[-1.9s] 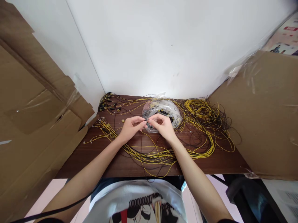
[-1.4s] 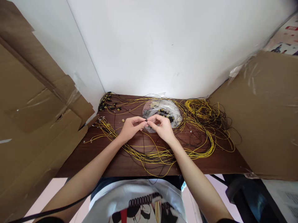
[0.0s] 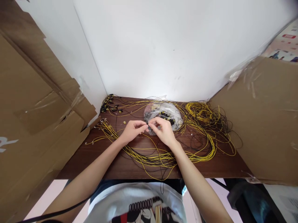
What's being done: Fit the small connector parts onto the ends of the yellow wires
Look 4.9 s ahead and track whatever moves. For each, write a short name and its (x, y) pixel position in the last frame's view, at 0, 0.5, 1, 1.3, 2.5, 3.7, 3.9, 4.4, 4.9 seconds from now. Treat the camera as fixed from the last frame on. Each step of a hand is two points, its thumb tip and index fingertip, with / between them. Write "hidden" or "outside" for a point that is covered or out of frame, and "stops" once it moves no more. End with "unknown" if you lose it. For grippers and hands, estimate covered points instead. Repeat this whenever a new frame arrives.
thin black wire: (157, 149) (157, 148) (157, 149) (157, 149) (156, 148) (151, 147) stops
right hand: (150, 124)/(148, 126) (150, 125)/(148, 125) (150, 125)/(146, 124) (150, 125)/(147, 125) (149, 126)/(147, 127) (162, 119)/(159, 118) (168, 120)/(163, 119) (170, 124)/(166, 123) (164, 125)/(164, 125)

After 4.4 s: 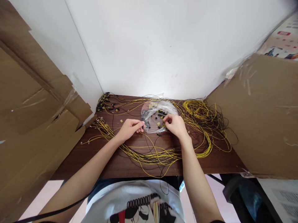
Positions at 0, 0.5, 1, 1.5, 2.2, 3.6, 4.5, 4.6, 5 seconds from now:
small yellow connector: (164, 125) (160, 124) (154, 120) (150, 120) (143, 121) (145, 123) stops
right hand: (167, 122)/(163, 122) (162, 123)/(161, 123) (155, 121)/(154, 120) (150, 122)/(149, 121) (145, 125)/(144, 123) (146, 124)/(146, 123) stops

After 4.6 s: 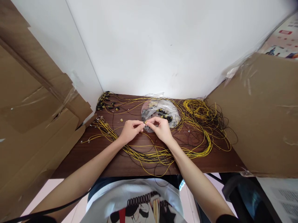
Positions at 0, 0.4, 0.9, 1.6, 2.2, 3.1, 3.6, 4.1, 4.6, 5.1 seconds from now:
small black connector cap: hidden hidden hidden hidden hidden hidden (158, 118) (147, 122) stops
left hand: (145, 125)/(146, 129) (145, 125)/(146, 128) (146, 124)/(147, 123) (146, 123)/(147, 119) (145, 123)/(146, 118) (145, 122)/(147, 118) (145, 123)/(147, 119) (145, 122)/(147, 119) stops
right hand: (147, 123)/(146, 123) (147, 123)/(146, 124) (151, 120)/(146, 121) (160, 118)/(157, 114) (168, 116)/(165, 117) (161, 120)/(160, 120) (160, 118)/(160, 119) (149, 123)/(146, 124) (146, 123)/(146, 123) (147, 123)/(148, 121)

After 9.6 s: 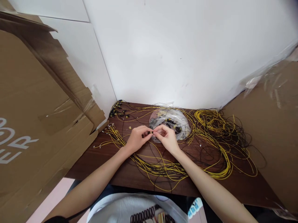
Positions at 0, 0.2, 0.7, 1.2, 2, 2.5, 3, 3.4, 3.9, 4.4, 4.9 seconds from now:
thin black wire: (156, 153) (157, 153) (156, 153) (156, 154) (156, 154) (162, 154) stops
right hand: (153, 133)/(154, 132) (154, 133)/(155, 131) (153, 133)/(155, 129) (155, 133)/(156, 128) (155, 133)/(158, 125) (153, 132)/(153, 131) (153, 133)/(153, 131) stops

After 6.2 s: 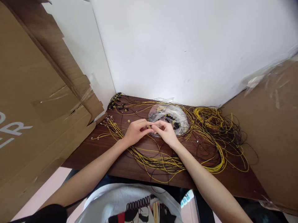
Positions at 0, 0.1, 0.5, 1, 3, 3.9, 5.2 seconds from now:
thin black wire: (160, 149) (160, 149) (160, 149) (160, 150) (183, 83) (161, 101) (158, 99)
left hand: (153, 130)/(154, 126) (153, 130)/(154, 126) (153, 131)/(151, 127) (153, 130)/(150, 128) (117, 85)/(118, 82) (127, 105)/(125, 105) (141, 103)/(141, 104)
right hand: (152, 126)/(152, 127) (152, 126)/(152, 127) (152, 127)/(152, 128) (152, 127)/(151, 128) outside/(283, 107) (199, 107)/(197, 109) (144, 102)/(145, 103)

